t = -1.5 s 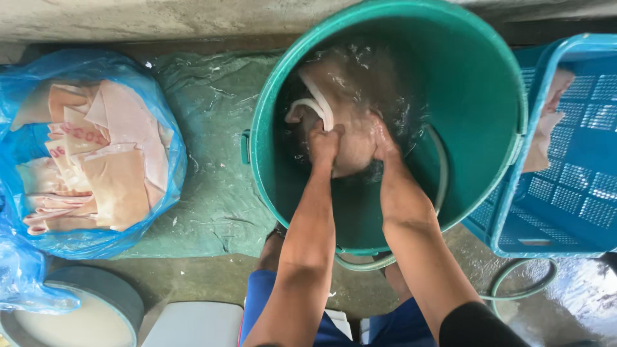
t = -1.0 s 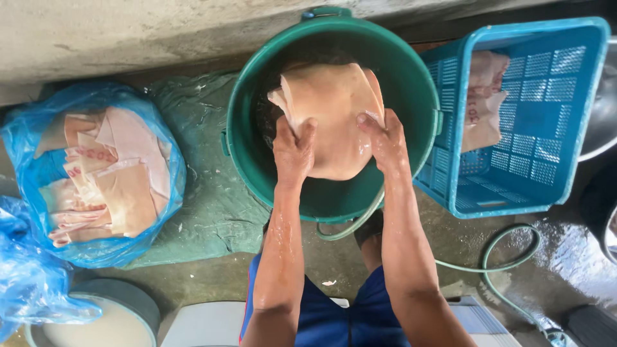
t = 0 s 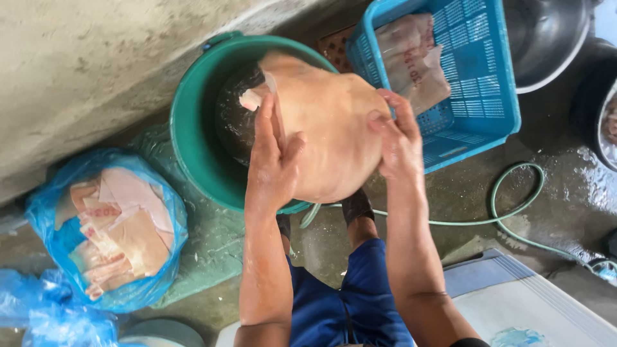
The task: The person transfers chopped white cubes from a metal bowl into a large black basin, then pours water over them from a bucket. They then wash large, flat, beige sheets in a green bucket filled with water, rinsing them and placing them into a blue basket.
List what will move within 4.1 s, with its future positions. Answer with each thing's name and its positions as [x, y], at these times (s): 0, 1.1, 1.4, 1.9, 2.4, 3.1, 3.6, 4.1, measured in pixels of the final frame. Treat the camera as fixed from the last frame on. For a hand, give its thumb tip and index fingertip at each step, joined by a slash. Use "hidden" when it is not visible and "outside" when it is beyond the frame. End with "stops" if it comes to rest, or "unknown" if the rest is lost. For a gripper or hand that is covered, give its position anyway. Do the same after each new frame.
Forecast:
large beige pork skin sheet: [326, 130] [471, 107] [447, 83] [415, 66] stops
pale green water hose: [311, 214] [311, 214] [311, 214] [311, 214] [324, 187] [343, 170] [322, 135] [306, 92]
left hand: [300, 139]/[270, 93] [470, 112]/[457, 79] [448, 124]/[439, 96] [399, 113]/[397, 106] [314, 149]/[316, 159] [338, 127]/[343, 127] [306, 117]/[312, 116] [286, 98]/[294, 96]
right hand: [372, 117]/[379, 91] [533, 95]/[540, 73] [495, 109]/[496, 94] [407, 125]/[400, 121] [322, 160]/[331, 147] [320, 111]/[326, 112] [329, 130]/[333, 138] [324, 86]/[331, 90]

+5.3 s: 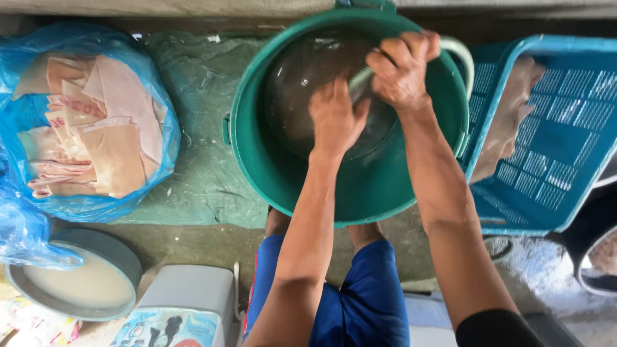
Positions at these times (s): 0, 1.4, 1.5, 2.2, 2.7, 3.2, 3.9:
pale green water hose: [434, 43] [388, 31] [421, 40] [423, 90] [360, 31] [325, 35] [336, 40]
left hand: [355, 95]/[336, 74] [381, 109]/[369, 98] [392, 108]/[384, 98] [419, 103]/[419, 81] [356, 97]/[341, 89] [324, 101]/[308, 91] [329, 81]/[321, 88]
right hand: [375, 64]/[371, 61] [356, 55]/[377, 53] [390, 66]/[405, 63] [448, 87]/[437, 91] [341, 63]/[345, 61] [348, 45]/[363, 48] [367, 53]/[383, 27]

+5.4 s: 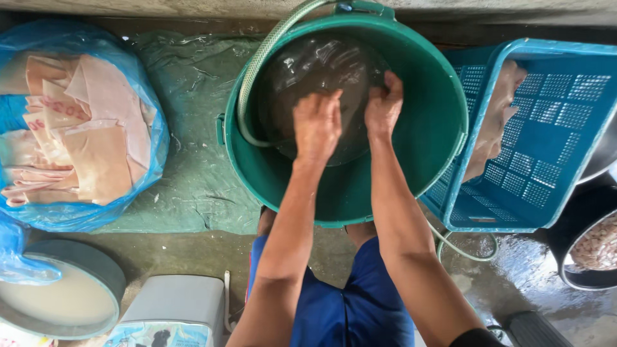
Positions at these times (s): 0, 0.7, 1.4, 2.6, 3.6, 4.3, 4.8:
large beige pork skin sheet: [328, 92] [334, 121] [314, 110] [328, 96] [336, 126] [320, 116] [331, 97]
left hand: [335, 107]/[338, 92] [335, 122]/[321, 121] [300, 120]/[296, 120] [288, 98]/[306, 93] [323, 107]/[322, 110] [299, 115]/[292, 112] [326, 100]/[314, 96]
right hand: [377, 87]/[387, 71] [348, 108]/[353, 106] [316, 99]/[327, 85] [316, 128]/[313, 101] [338, 111]/[337, 121] [326, 103]/[332, 92] [345, 101]/[344, 88]

